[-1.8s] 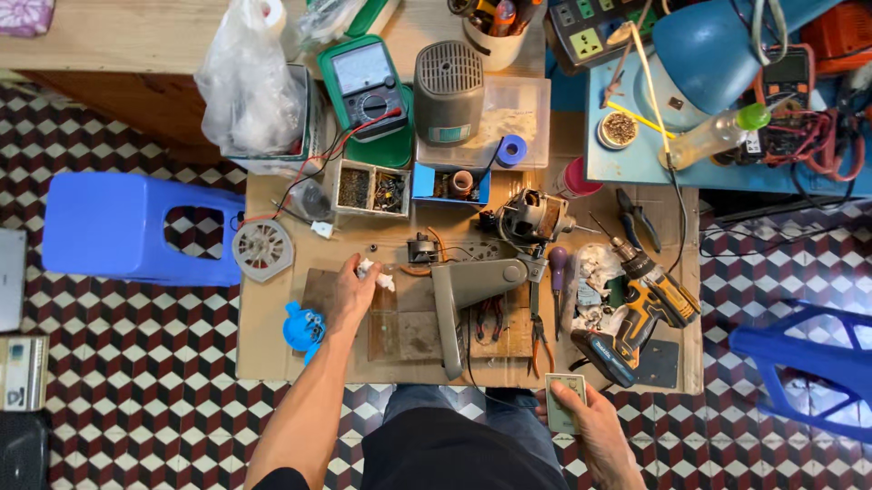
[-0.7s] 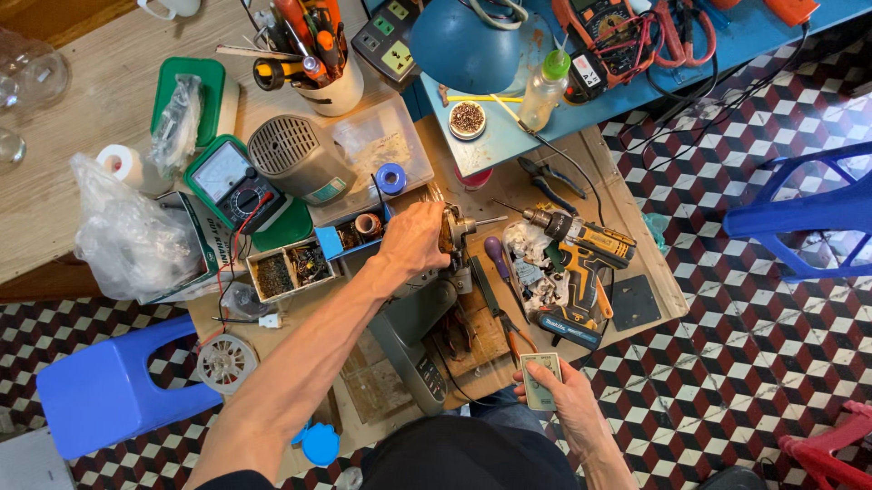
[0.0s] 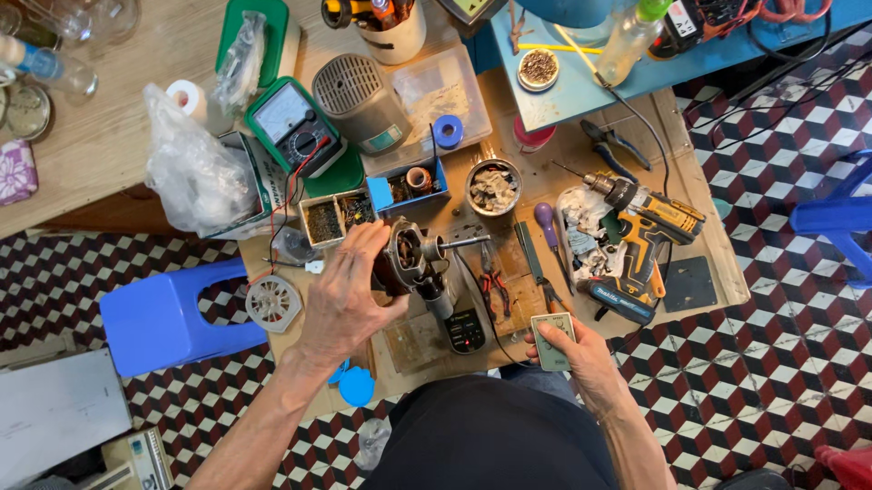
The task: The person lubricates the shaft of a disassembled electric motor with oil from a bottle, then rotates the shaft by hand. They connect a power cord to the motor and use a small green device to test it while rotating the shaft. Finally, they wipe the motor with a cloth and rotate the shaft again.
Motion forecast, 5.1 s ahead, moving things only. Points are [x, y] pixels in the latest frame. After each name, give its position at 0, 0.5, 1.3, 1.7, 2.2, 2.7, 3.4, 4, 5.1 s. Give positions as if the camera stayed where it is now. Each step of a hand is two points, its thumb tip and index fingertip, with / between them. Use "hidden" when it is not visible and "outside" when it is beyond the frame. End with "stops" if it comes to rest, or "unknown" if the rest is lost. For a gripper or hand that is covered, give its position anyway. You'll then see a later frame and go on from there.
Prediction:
grey fan body with exposed motor: [425, 279] [397, 292] [407, 287] [403, 301] [389, 314] [389, 312] [400, 313] [399, 312] [381, 346]
small pale green remote control: [553, 340] [540, 349] [523, 356] [533, 359] [506, 344] [511, 342] [513, 339] [515, 339] [515, 319]
left hand: [403, 289]/[384, 230] [368, 301]/[333, 256] [384, 297]/[344, 254] [376, 309]/[331, 270] [360, 323]/[309, 297] [365, 327]/[311, 301] [341, 325]/[335, 265] [343, 316]/[335, 261] [335, 385]/[304, 325]
right hand: [545, 325]/[535, 322] [529, 337]/[523, 335] [506, 339]/[503, 341] [507, 349]/[508, 351] [478, 333]/[478, 337] [481, 330]/[482, 331] [482, 330]/[487, 331] [485, 332]/[490, 332] [487, 309]/[499, 307]

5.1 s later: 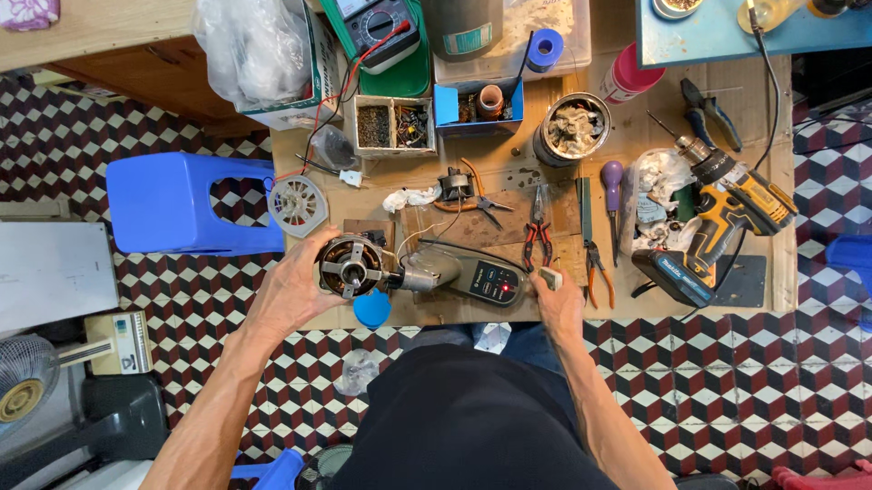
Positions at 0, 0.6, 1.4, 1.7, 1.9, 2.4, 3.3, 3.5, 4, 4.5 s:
grey fan body with exposed motor: [402, 275] [402, 274] [431, 268] [440, 266] [440, 263] [438, 264] [429, 290] [455, 293] [466, 274] [504, 275]
small pale green remote control: [549, 278] [582, 288] [597, 260] [582, 296] [572, 307] [588, 342] [589, 352] [604, 340] [613, 333] [615, 333]
left hand: [353, 301]/[334, 230] [355, 300]/[330, 233] [392, 293]/[358, 234] [404, 292]/[370, 235] [408, 287]/[375, 228] [412, 298]/[382, 231] [428, 331]/[414, 203] [454, 339]/[430, 201] [466, 314]/[468, 177] [507, 322]/[504, 203]
right hand: [523, 261]/[533, 263] [555, 273]/[561, 276] [574, 249]/[587, 242] [569, 279]/[569, 276] [561, 291]/[558, 286] [577, 324]/[574, 320] [582, 335]/[572, 326] [596, 325]/[583, 320] [603, 316]/[590, 312] [606, 316]/[593, 313]

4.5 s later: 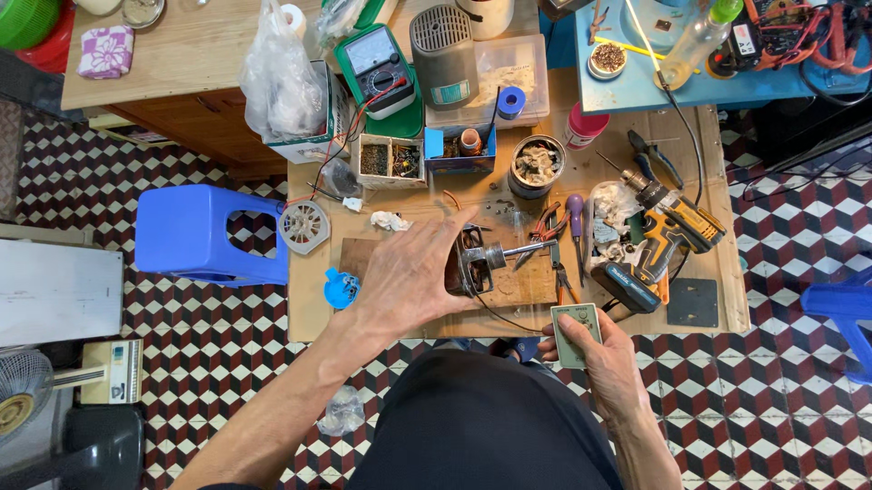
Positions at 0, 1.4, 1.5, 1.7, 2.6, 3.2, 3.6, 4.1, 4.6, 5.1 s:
grey fan body with exposed motor: [470, 264] [453, 266] [454, 266] [460, 267] [459, 268] [457, 266] [459, 262] [459, 261] [442, 267] [443, 263]
small pale green remote control: [576, 335] [545, 354] [547, 354] [548, 352] [545, 351] [545, 349] [547, 345] [555, 346] [541, 345] [539, 344]
left hand: [474, 309]/[469, 202] [463, 309]/[438, 209] [465, 310]/[439, 210] [469, 310]/[444, 212] [468, 312]/[444, 216] [467, 311]/[442, 215] [467, 309]/[443, 213] [470, 310]/[445, 211] [450, 312]/[428, 214] [453, 308]/[430, 209]
right hand: [566, 318]/[558, 319] [532, 343]/[525, 343] [533, 342]/[525, 343] [534, 340]/[527, 340] [533, 340]/[526, 340] [531, 336]/[524, 337] [535, 334]/[528, 334] [543, 333]/[534, 332] [528, 336]/[524, 336] [525, 335]/[522, 340]

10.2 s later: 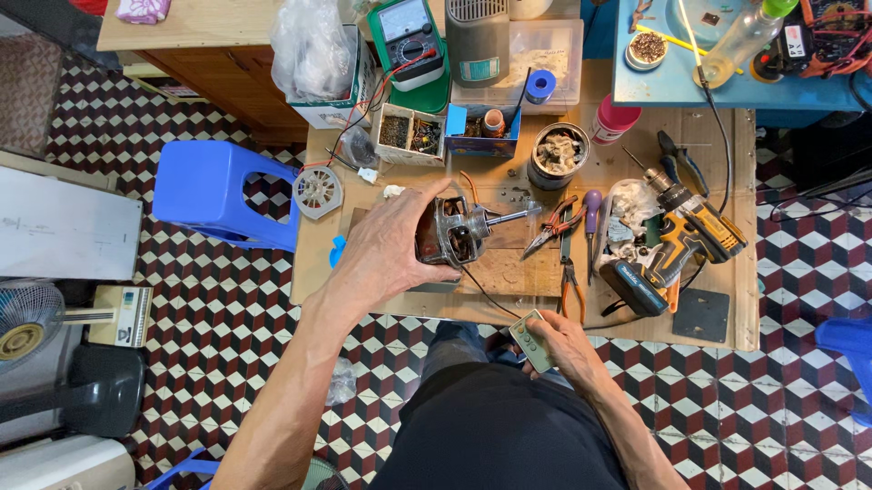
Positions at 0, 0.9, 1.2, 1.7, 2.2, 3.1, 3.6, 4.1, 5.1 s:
left hand: [454, 283]/[445, 179] [452, 281]/[442, 180] [451, 280]/[440, 180] [452, 280]/[438, 180] [452, 280]/[440, 179] [453, 274]/[431, 175] [448, 275]/[431, 168] stops
right hand: [533, 319]/[520, 325] [531, 319]/[519, 319] [531, 318]/[519, 325] [530, 317]/[518, 323] [532, 316]/[518, 321] [525, 325]/[521, 317] [517, 332]/[513, 331] stops

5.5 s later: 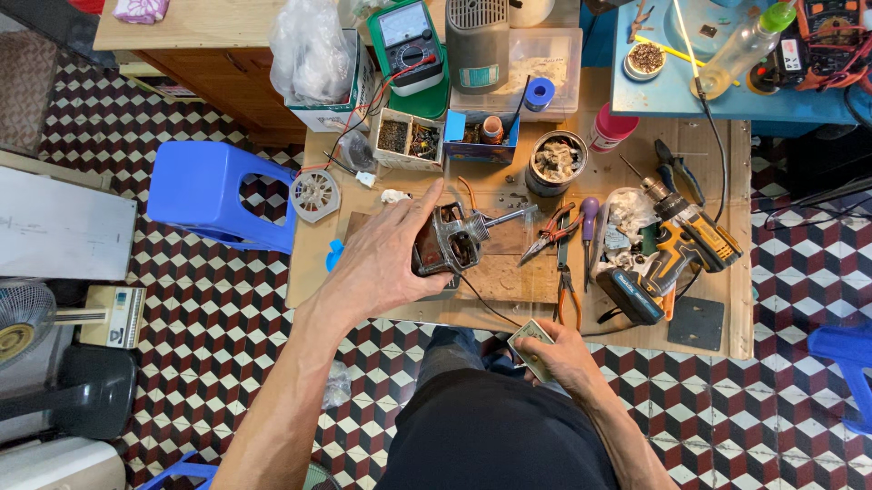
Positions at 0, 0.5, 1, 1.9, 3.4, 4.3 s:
grey fan body with exposed motor: [446, 242] [447, 242] [449, 241] [451, 194] [449, 208] [451, 285]
small pale green remote control: [533, 348] [531, 348] [537, 327] [544, 271] stops
fan power cord with plug: [493, 310] [493, 310] [493, 310] [635, 40] [683, 103] [604, 234]
left hand: [447, 285]/[432, 175] [446, 284]/[432, 175] [446, 282]/[435, 181] [456, 222]/[429, 131] [451, 239]/[429, 159] [456, 318]/[401, 219]
right hand: [517, 338]/[517, 340] [516, 336]/[513, 338] [523, 318]/[520, 312] [598, 63]/[589, 73] [684, 133]/[687, 124] [597, 271]/[588, 266]

